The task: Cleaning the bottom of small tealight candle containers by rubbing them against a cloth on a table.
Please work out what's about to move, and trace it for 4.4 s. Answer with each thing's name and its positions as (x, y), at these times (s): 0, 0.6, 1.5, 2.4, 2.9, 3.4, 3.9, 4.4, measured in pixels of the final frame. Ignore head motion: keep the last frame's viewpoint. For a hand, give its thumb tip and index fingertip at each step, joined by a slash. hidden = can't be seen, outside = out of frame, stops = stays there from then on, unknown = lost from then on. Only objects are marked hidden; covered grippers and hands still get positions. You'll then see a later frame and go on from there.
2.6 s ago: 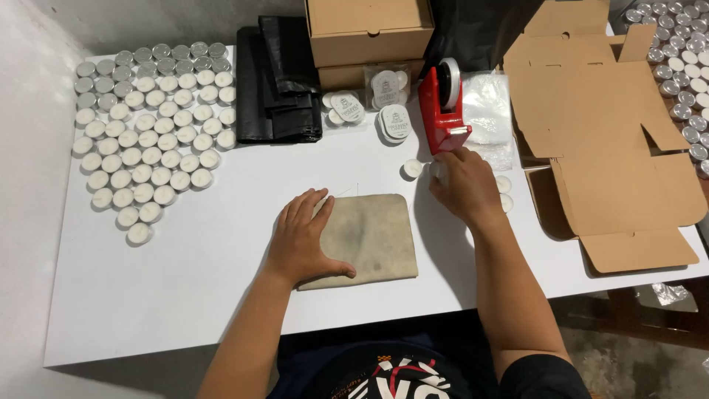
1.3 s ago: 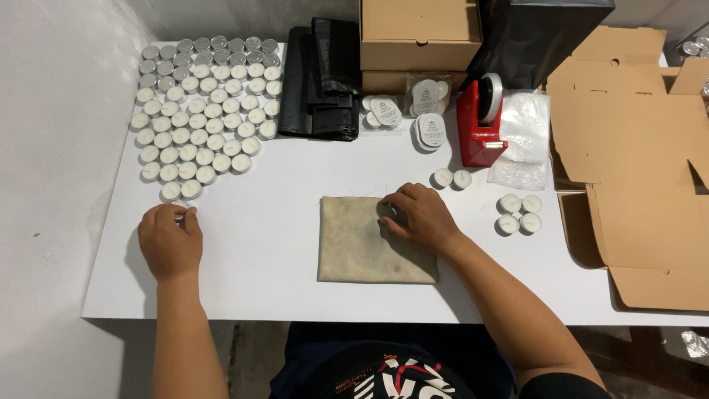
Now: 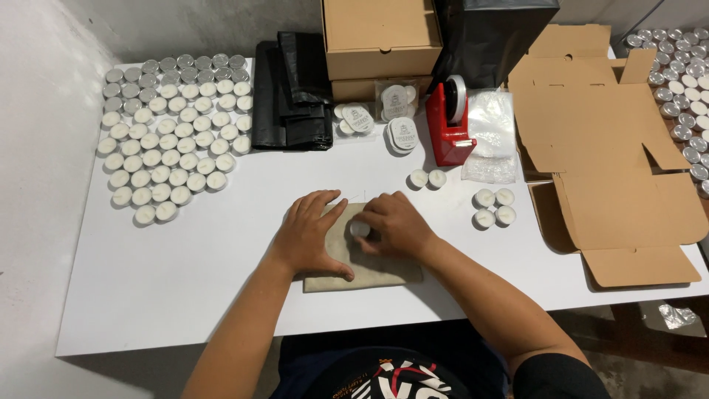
white tealight candle in metal cup: (359, 228) (365, 215) (358, 228) (364, 234) (377, 209) (360, 237) (349, 257) (367, 217)
right hand: (358, 240)/(357, 219) (361, 225)/(364, 206) (356, 239)/(357, 218) (362, 249)/(360, 225) (372, 217)/(376, 198) (360, 247)/(360, 226) (349, 268)/(345, 250) (366, 229)/(365, 208)

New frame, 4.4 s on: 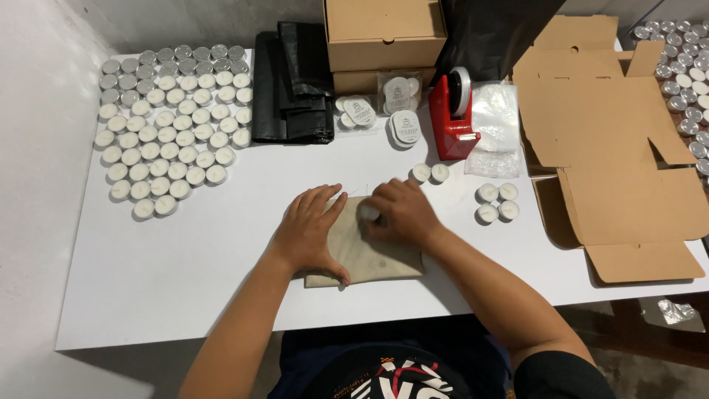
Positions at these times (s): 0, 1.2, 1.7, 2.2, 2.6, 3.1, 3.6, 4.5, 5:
white tealight candle in metal cup: (369, 212) (375, 199) (350, 245) (355, 221) (357, 231) (358, 231) (358, 228) (359, 223) (361, 220)
right hand: (367, 223)/(366, 203) (372, 210)/(373, 191) (344, 259)/(346, 236) (356, 232)/(355, 209) (353, 240)/(357, 222) (352, 244)/(354, 222) (352, 239)/(356, 220) (358, 217)/(355, 211) (359, 217)/(356, 208)

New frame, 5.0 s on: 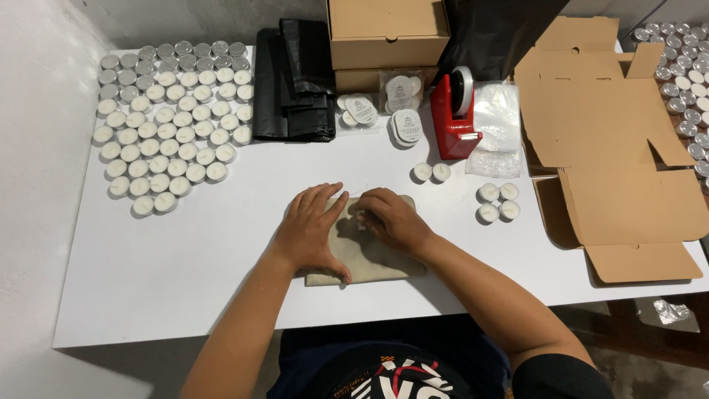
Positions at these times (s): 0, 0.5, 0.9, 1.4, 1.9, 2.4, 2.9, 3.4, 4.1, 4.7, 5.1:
white tealight candle in metal cup: (361, 219) (359, 223) (359, 236) (357, 238) (357, 231) (356, 223) stops
right hand: (360, 217)/(356, 207) (356, 229)/(352, 207) (354, 247)/(356, 227) (351, 252)/(355, 231) (351, 242)/(353, 221) (353, 232)/(354, 213) (351, 233)/(353, 213) (349, 235)/(351, 209) (350, 232)/(351, 212) (355, 231)/(352, 213) (349, 239)/(350, 211)

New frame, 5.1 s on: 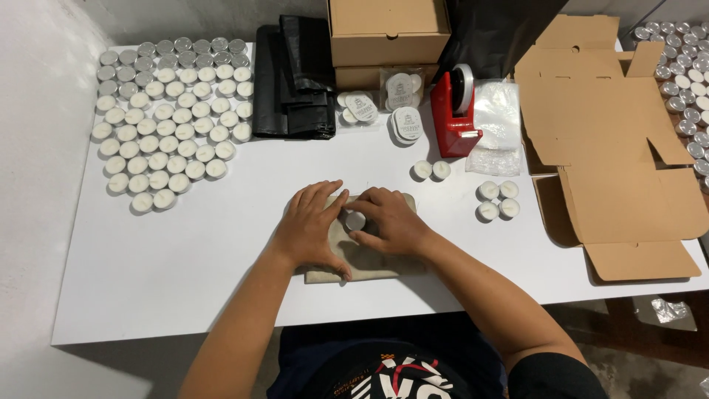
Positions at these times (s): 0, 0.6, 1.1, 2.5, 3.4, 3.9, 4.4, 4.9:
right hand: (349, 237)/(350, 208) (352, 232)/(355, 215) (353, 232)/(355, 215) (348, 236)/(350, 215) (349, 232)/(353, 211) (351, 230)/(354, 207) (356, 216)/(354, 209) (357, 216)/(355, 209)

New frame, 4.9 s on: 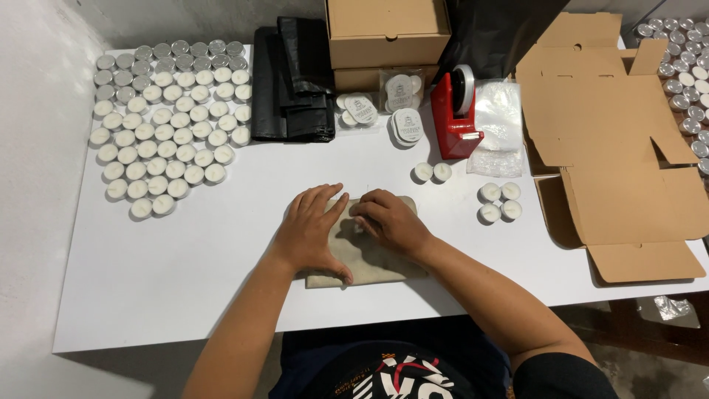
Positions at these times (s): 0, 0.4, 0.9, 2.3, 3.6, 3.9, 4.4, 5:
white tealight candle in metal cup: (359, 224) (358, 230) (360, 230) (429, 196) (444, 193) stops
white tealight candle in metal cup: (214, 173) (214, 173) (214, 173) (214, 173) (211, 173) (215, 181) (354, 228) (352, 227)
left hand: (357, 284)/(347, 198) (359, 272)/(348, 199) (359, 275)/(347, 199) (359, 273)/(347, 198) (240, 190)/(225, 173) (230, 193)/(226, 177) (355, 241)/(365, 213) (360, 253)/(342, 199)
right hand: (357, 219)/(355, 213) (350, 231)/(351, 226) (353, 242)/(355, 223) (417, 207)/(416, 181) (360, 244)/(365, 227) (360, 246)/(364, 228) (377, 224)/(375, 211) (349, 236)/(360, 215)

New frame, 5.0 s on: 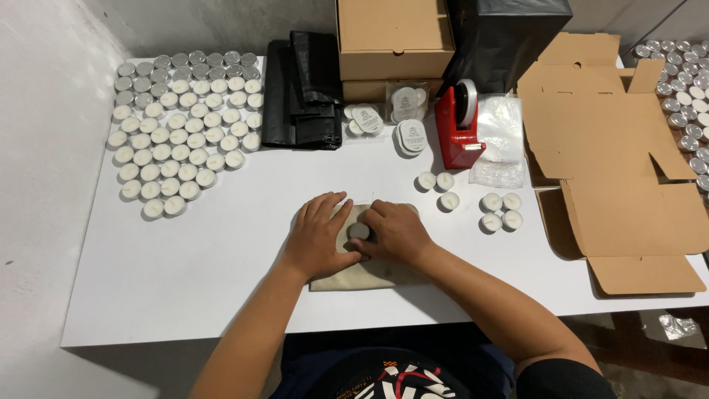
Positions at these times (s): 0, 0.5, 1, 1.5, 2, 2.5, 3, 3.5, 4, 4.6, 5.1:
white tealight candle in metal cup: (359, 232) (361, 231) (359, 231) (359, 231) (357, 231) (357, 231) (363, 221) (360, 225) (355, 243) (369, 216) (369, 220)
left hand: (366, 257)/(350, 205) (368, 266)/(344, 203) (366, 265)/(344, 203) (367, 264)/(344, 203) (365, 264)/(344, 204) (365, 264)/(344, 203) (369, 276)/(345, 204) stops
right hand: (355, 241)/(366, 221) (351, 241)/(364, 222) (350, 240)/(364, 223) (351, 241)/(364, 221) (350, 242)/(364, 222) (348, 243)/(364, 222) (358, 231)/(362, 212) (356, 236)/(361, 214) (352, 257)/(351, 235) (366, 227)/(370, 207) (366, 230)/(370, 210)

